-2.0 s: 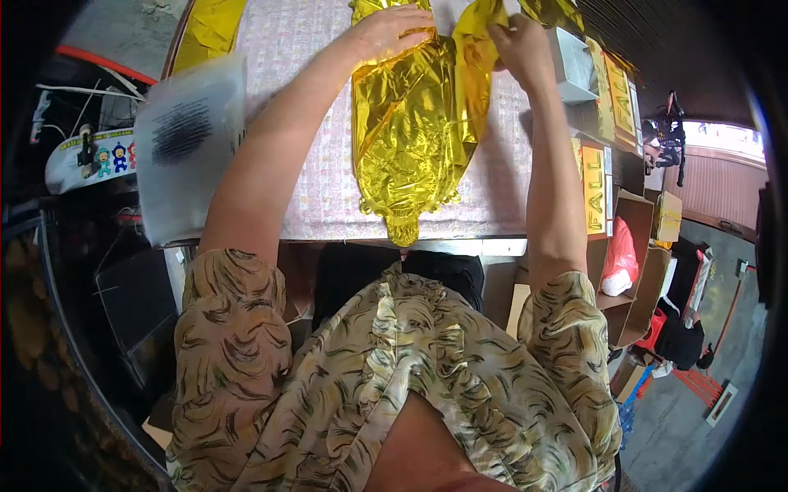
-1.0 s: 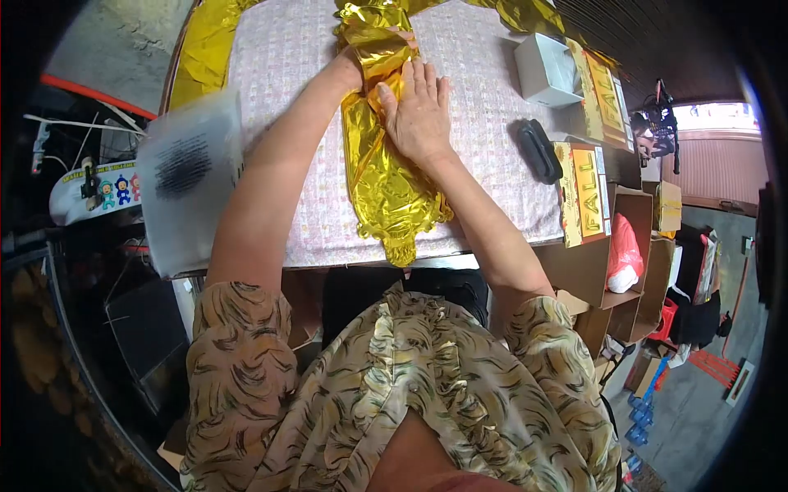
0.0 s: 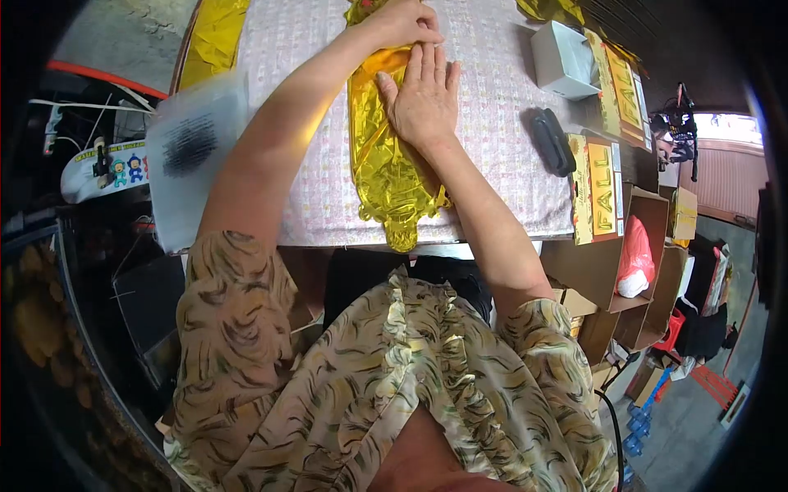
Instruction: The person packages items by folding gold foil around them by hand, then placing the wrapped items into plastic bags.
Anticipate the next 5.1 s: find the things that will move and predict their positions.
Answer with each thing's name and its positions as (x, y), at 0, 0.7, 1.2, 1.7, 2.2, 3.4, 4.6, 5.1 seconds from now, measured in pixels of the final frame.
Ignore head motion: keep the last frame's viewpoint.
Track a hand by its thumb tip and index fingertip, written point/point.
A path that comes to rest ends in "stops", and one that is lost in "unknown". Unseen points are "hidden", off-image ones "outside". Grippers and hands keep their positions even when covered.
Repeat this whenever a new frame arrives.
gold foil balloon: (394, 113) (398, 113) (394, 110) (387, 106) (392, 107) (384, 102) (388, 92) (391, 100)
left hand: (436, 37)/(432, 32) (436, 39)/(429, 33) (441, 43)/(433, 34) outside (425, 11)/(419, 7) outside (373, 4)/outside (427, 46)/(421, 36)
right hand: (380, 73)/(422, 41) (344, 176)/(342, 116) (390, 109)/(401, 77) (361, 131)/(385, 80) unknown

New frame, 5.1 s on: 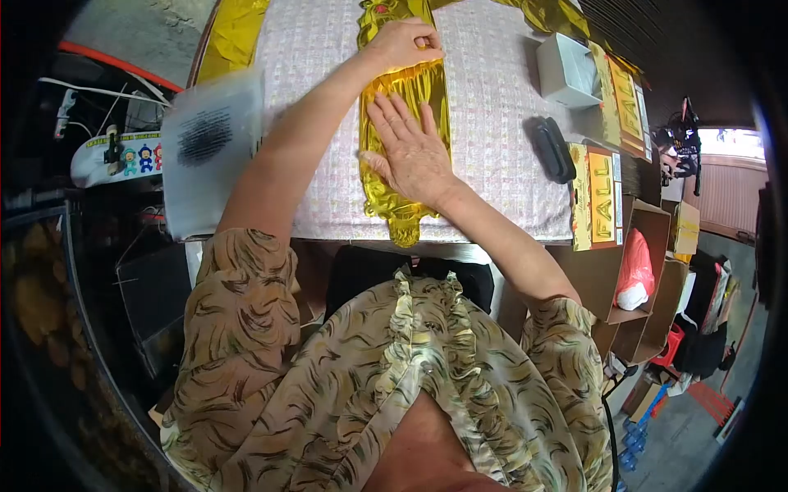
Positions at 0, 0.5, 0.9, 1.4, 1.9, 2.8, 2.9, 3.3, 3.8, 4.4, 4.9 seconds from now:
stack of clear plastic bags: (211, 150) (211, 150) (211, 150) (211, 150) (211, 150) (211, 150) (211, 150) (216, 155) (217, 154) (217, 130) (227, 134)
pink checked tablecloth: (345, 133) (345, 133) (345, 133) (337, 132) (336, 141) (282, 183) (282, 183) (282, 183) (282, 183) (282, 183) (331, 145)
left hand: (441, 55)/(436, 46) (434, 49)/(430, 43) (326, 52)/(307, 29) (334, 105)/(316, 79) (330, 138)/(310, 105) (255, 233)/(254, 209) (201, 232)/(198, 209) (194, 191)/(179, 194) (185, 177)/(190, 174) (163, 156)/(169, 150) (171, 157)/(178, 152)
right hand: (363, 156)/(373, 104) (453, 64)/(465, 41) (448, 72)/(464, 45) (465, 94)/(481, 66) (482, 135)/(494, 101) (470, 186)/(464, 141) (418, 182)/(399, 145) (283, 173)/(269, 150) (294, 169)/(277, 145) (247, 269)/(239, 217) (239, 240)/(219, 219)

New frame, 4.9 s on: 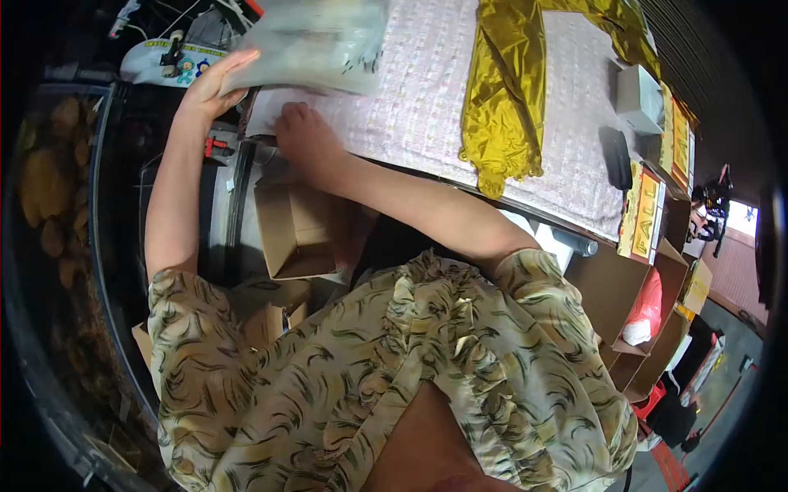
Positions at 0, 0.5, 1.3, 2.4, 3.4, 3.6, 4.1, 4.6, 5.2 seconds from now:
stack of clear plastic bags: (314, 43) (315, 53) (316, 60) (301, 61) stops
pink checked tablecloth: (443, 68) (469, 79) (450, 79) (456, 81) (443, 74) (439, 75) (432, 73) (434, 42) (438, 34)
left hand: (244, 52)/(252, 50) (251, 67)/(263, 68) (270, 79)/(245, 59) (406, 137)/(403, 131) (397, 147)/(412, 145) (388, 145)/(405, 145) (383, 138)/(398, 135) (397, 143)/(405, 130) (400, 142)/(407, 130)
right hand: (290, 152)/(276, 125) (331, 183)/(326, 145) (568, 204)/(566, 194) (578, 200)/(581, 194) (571, 208)/(569, 193) (573, 212)/(567, 200) (568, 211)/(566, 190) (569, 213)/(566, 200) (570, 204)/(576, 197)

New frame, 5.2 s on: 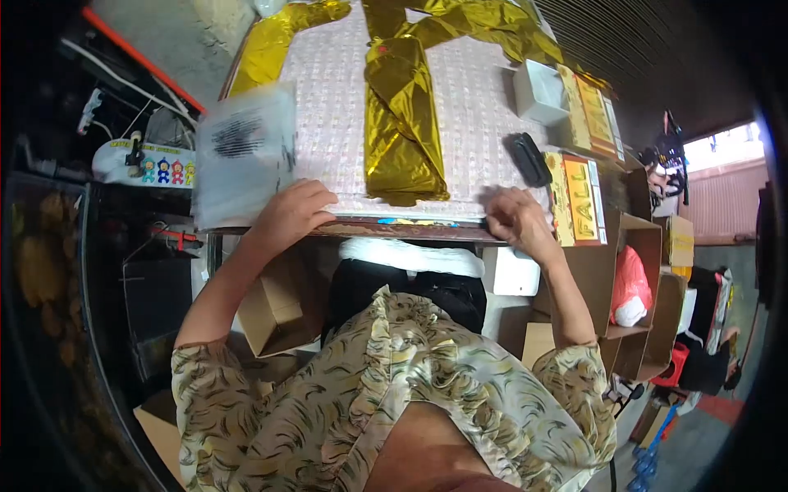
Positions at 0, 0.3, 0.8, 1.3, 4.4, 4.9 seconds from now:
pink checked tablecloth: (345, 111) (342, 112) (455, 136) (455, 136) (455, 136) (380, 124)
left hand: (329, 213)/(332, 202) (320, 224)/(327, 217) (315, 59)/(314, 61) outside (352, 58)/(356, 40) (393, 152)/(386, 110)
right hand: (493, 220)/(497, 212) (493, 233)/(499, 228) (562, 76)/(556, 71) (558, 30)/(553, 28) (504, 64)/(490, 48) (468, 162)/(462, 132)

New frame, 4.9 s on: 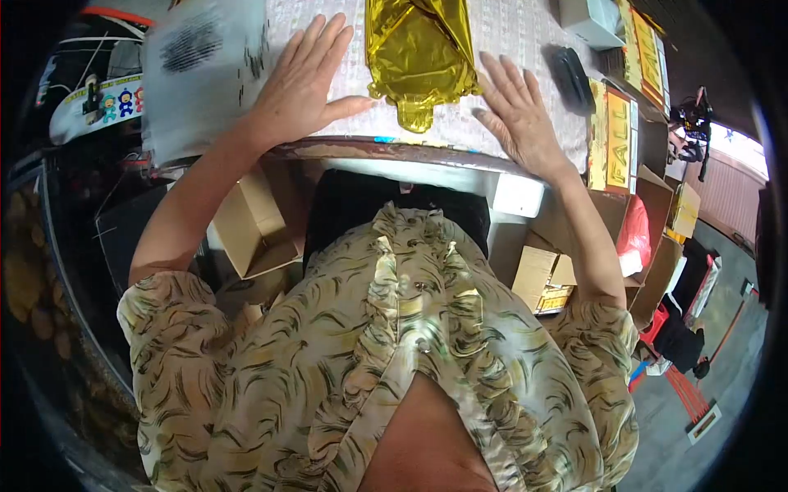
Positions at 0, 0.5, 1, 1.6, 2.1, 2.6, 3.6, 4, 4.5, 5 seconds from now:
stack of clear plastic bags: (202, 69) (202, 69) (202, 69) (202, 69) (202, 69) (195, 68) (195, 64) (187, 36) (187, 35) (195, 67)
pink checked tablecloth: (352, 37) (341, 5) outside (328, 6) outside outside outside (310, 1) (303, 9) (325, 7)
left hand: (361, 95)/(348, 30) (357, 120)/(369, 108) (341, 129)/(347, 118) (312, 152)/(298, 131) (165, 100)/(148, 98) (156, 79)/(153, 104) (160, 77)/(172, 70) (131, 61)/(142, 50) (130, 58)/(140, 47) (148, 86)/(162, 79)
right hand: (481, 112)/(476, 67) (442, 160)/(430, 126) (526, 154)/(531, 137) (509, 153)/(515, 138) (296, 101)/(281, 52) (248, 33)/(264, 32) (256, 29)/(255, 28) (245, 87)/(238, 46) (159, 173)/(154, 135) (193, 228)/(184, 191)

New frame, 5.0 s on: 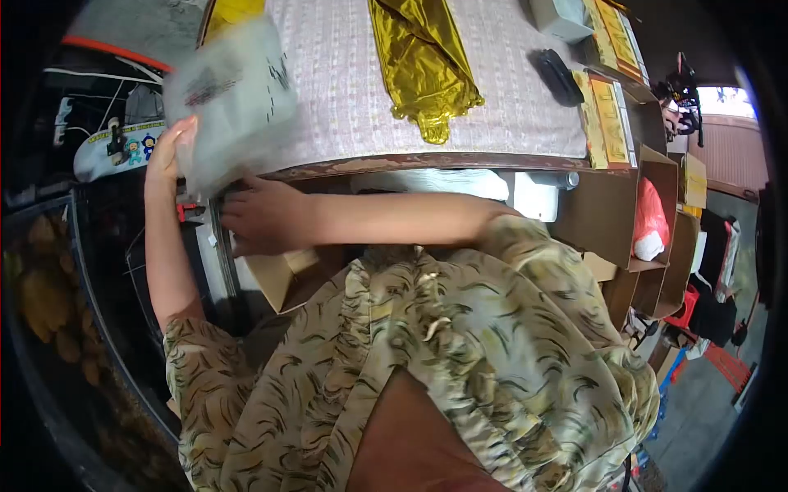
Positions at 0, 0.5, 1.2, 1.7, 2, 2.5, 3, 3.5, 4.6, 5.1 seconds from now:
stack of clear plastic bags: (230, 105) (234, 105) (230, 103) (235, 99) (241, 95) (248, 94) (233, 102) (223, 116) (231, 107) (231, 107)
left hand: (187, 118)/(199, 113) (196, 114)/(202, 113) (192, 112)/(202, 111) (196, 113)/(195, 119) (206, 114)/(202, 106) (165, 110)/(173, 113) (173, 124)/(175, 129) (161, 137)/(177, 144) (356, 94)/(362, 67) (409, 154)/(414, 145)
right hand: (238, 246)/(229, 212) (330, 190)/(324, 155) (224, 223)/(220, 206) (333, 182)/(326, 129) (424, 161)/(407, 123) (416, 89)/(409, 51) (259, 69)/(280, 35) (242, 98)/(265, 55) (469, 112)/(481, 70) (559, 163)/(564, 141)

